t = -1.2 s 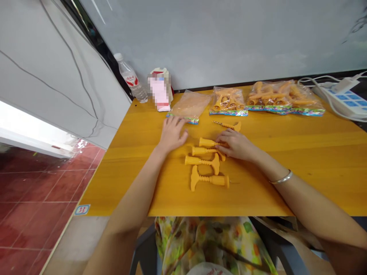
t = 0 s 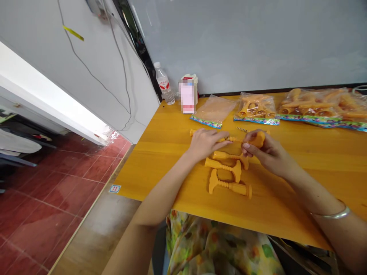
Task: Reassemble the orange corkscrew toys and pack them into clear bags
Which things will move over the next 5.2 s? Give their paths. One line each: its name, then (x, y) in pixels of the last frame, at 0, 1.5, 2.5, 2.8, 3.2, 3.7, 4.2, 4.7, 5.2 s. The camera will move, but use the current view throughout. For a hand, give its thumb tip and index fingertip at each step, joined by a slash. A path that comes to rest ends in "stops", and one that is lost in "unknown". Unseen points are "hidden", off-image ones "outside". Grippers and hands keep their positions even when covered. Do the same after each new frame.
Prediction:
orange T-handle corkscrew: (248, 140) hidden hidden hidden hidden (261, 138) stops
orange T-handle corkscrew: (238, 158) (239, 149) (255, 142) (249, 141) (250, 140) (255, 140) stops
orange T-handle corkscrew: (232, 170) (232, 170) (232, 170) (232, 170) (232, 170) (238, 159) (236, 149) (244, 142) (240, 142)
orange corkscrew sleeve: (221, 140) (186, 133) stops
orange corkscrew sleeve: (220, 155) (223, 146) (167, 122) (174, 125) (180, 127) stops
orange corkscrew sleeve: (213, 163) (213, 163) (213, 163) (213, 163) (213, 163) (218, 155) (216, 139) (162, 118) hidden
left hand: (227, 139)/(224, 135) (228, 144)/(227, 133) (166, 120)/(167, 121) (176, 125)/(174, 125) (180, 125)/(179, 126) (198, 124)/(197, 120) (217, 135)/(215, 134) (170, 118)/(161, 118) (171, 123)/(162, 127)
right hand: (246, 143)/(244, 142) (238, 152)/(236, 150) (254, 139)/(255, 131) (241, 151)/(241, 143) (243, 149)/(244, 141) (231, 160)/(231, 158) (237, 149)/(233, 145) (243, 148)/(244, 139) (244, 146)/(248, 138)

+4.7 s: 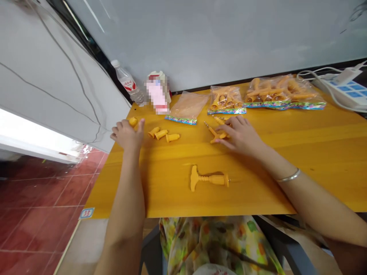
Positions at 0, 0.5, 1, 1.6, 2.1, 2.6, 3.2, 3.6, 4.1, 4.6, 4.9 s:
orange T-handle corkscrew: (199, 178) (199, 178) (199, 178) (229, 128) (209, 135) (204, 151) (246, 154) (209, 144) (214, 134) (214, 134) (223, 131)
orange corkscrew sleeve: (132, 122) hidden hidden (144, 134) stops
orange corkscrew sleeve: (219, 180) (219, 180) (216, 180) (210, 139) (193, 139) (191, 144) (110, 162) (192, 136) (191, 144) (187, 141) (188, 143)
left hand: (140, 121)/(131, 123) (144, 126)/(136, 132) (145, 125)/(140, 129) (210, 146)/(210, 130) (199, 141)/(202, 135) (191, 141)/(191, 141) (143, 174)/(128, 174) (197, 142)/(196, 140) (194, 146)/(192, 142) (194, 140)/(191, 141) (196, 142)/(192, 143)
right hand: (217, 140)/(217, 131) (219, 137)/(221, 129) (213, 186)/(212, 178) (210, 137)/(212, 134) (215, 136)/(208, 132) (204, 169)/(211, 161) (236, 166)/(242, 164) (201, 152)/(204, 143) (214, 141)/(213, 133) (220, 140)/(215, 138) (228, 133)/(224, 132)

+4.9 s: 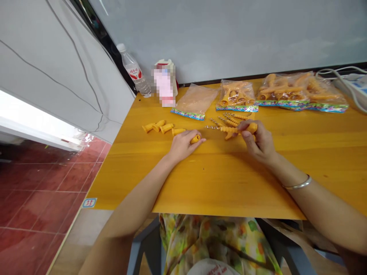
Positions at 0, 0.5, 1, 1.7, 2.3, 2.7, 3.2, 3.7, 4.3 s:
orange T-handle corkscrew: (236, 130) (222, 145) (219, 141) (217, 144) (218, 146) (213, 141) (214, 144) (210, 189) (210, 189)
orange corkscrew sleeve: (196, 139) (201, 148) (199, 143) (200, 145) (202, 146) (198, 144) (198, 146) (188, 178) (188, 178)
left hand: (204, 140)/(200, 139) (213, 150)/(209, 143) (212, 149)/(207, 138) (211, 149)/(206, 140) (208, 146)/(203, 146) (207, 144)/(201, 145) (213, 150)/(201, 144) (207, 148)/(199, 140) (197, 139)/(189, 140)
right hand: (242, 132)/(237, 131) (224, 144)/(220, 143) (226, 137)/(219, 126) (219, 144)/(224, 156) (217, 143)/(221, 161) (222, 146)/(218, 138) (229, 132)/(229, 141) (229, 137)/(226, 135) (249, 115)/(243, 122)

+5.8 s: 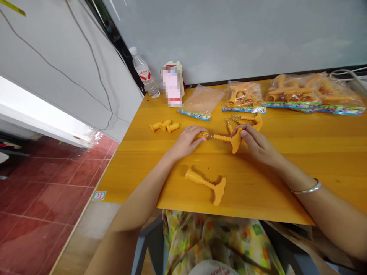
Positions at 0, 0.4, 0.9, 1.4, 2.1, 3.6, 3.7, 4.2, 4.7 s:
orange T-handle corkscrew: (229, 139) (237, 133) (236, 134) (226, 142) (220, 142) (219, 143) (221, 144) (207, 141) (212, 159)
orange corkscrew sleeve: (201, 135) (200, 132) (201, 134) (205, 142) (203, 143) (203, 143) (205, 144) (195, 142) (195, 157)
orange corkscrew sleeve: (173, 127) (173, 127) (173, 127) (173, 127) (173, 127) (173, 127) (173, 127) (173, 127) (184, 129)
left hand: (207, 139)/(208, 134) (206, 136)/(205, 130) (207, 138)/(207, 132) (216, 146)/(216, 141) (214, 145)/(210, 141) (215, 146)/(209, 141) (216, 147)/(210, 142) (205, 143)/(199, 140) (183, 129)/(180, 123)
right hand: (240, 131)/(233, 135) (250, 122)/(240, 128) (248, 124)/(239, 129) (236, 132)/(227, 133) (228, 143)/(221, 136) (220, 156)/(220, 136) (220, 156)/(221, 139) (235, 137)/(234, 127) (235, 134)/(231, 130)

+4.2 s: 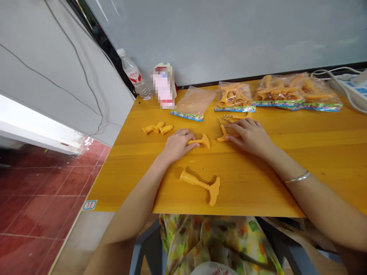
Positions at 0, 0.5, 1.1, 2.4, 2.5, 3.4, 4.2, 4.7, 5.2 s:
orange T-handle corkscrew: (240, 126) (240, 126) (240, 126) (240, 126) (240, 126) (239, 124) (229, 125) (218, 139) (215, 142)
orange T-handle corkscrew: (201, 141) (202, 168) stops
orange T-handle corkscrew: (224, 133) (223, 127) (217, 136) (214, 142) (213, 140) (198, 146) (203, 151) stops
orange corkscrew sleeve: (188, 143) (183, 167) stops
orange corkscrew sleeve: (166, 129) (176, 131) (191, 134) (196, 144) (196, 143) (186, 147) (189, 155) stops
orange corkscrew sleeve: (159, 126) (159, 126) (159, 126) (159, 126) (159, 126) (159, 126) (180, 126) (196, 137) (195, 140)
left hand: (198, 144)/(193, 141) (176, 130)/(173, 125) (195, 137)/(195, 131) (207, 147)/(204, 142) (205, 145)/(203, 141) (197, 149)/(193, 148) (182, 130)/(182, 125) (201, 140)/(201, 134) (205, 144)/(205, 139)
right hand: (227, 136)/(226, 127) (227, 134)/(224, 129) (230, 131)/(221, 132) (221, 143)/(219, 147) (222, 139)/(224, 155) (243, 130)/(235, 126) (240, 125)/(235, 122) (228, 134)/(222, 133) (223, 137)/(215, 131)

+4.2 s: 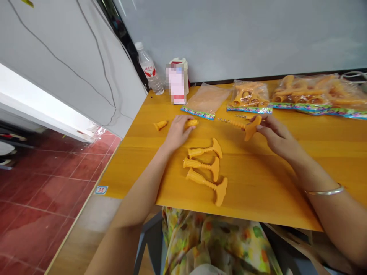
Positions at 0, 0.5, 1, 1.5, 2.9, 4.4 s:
orange T-handle corkscrew: (252, 118) (252, 118) (252, 118) (252, 118) (252, 118) (238, 139)
orange T-handle corkscrew: (244, 126) (231, 139) (227, 142) (228, 138) (229, 141) (217, 140)
orange corkscrew sleeve: (192, 123) (209, 135) (208, 138) (208, 139) (211, 142) hidden
orange corkscrew sleeve: (161, 125) (161, 125) (161, 125) (161, 125) (161, 125) (207, 139)
left hand: (193, 127)/(193, 121) (212, 139)/(213, 132) (216, 143)/(217, 138) (217, 143)/(214, 139) (218, 143)/(215, 138) (213, 127)/(214, 137)
right hand: (256, 126)/(251, 122) (243, 134)/(235, 133) (238, 137)/(227, 130) (234, 139)/(229, 160) (236, 134)/(231, 153) (236, 142)/(230, 135)

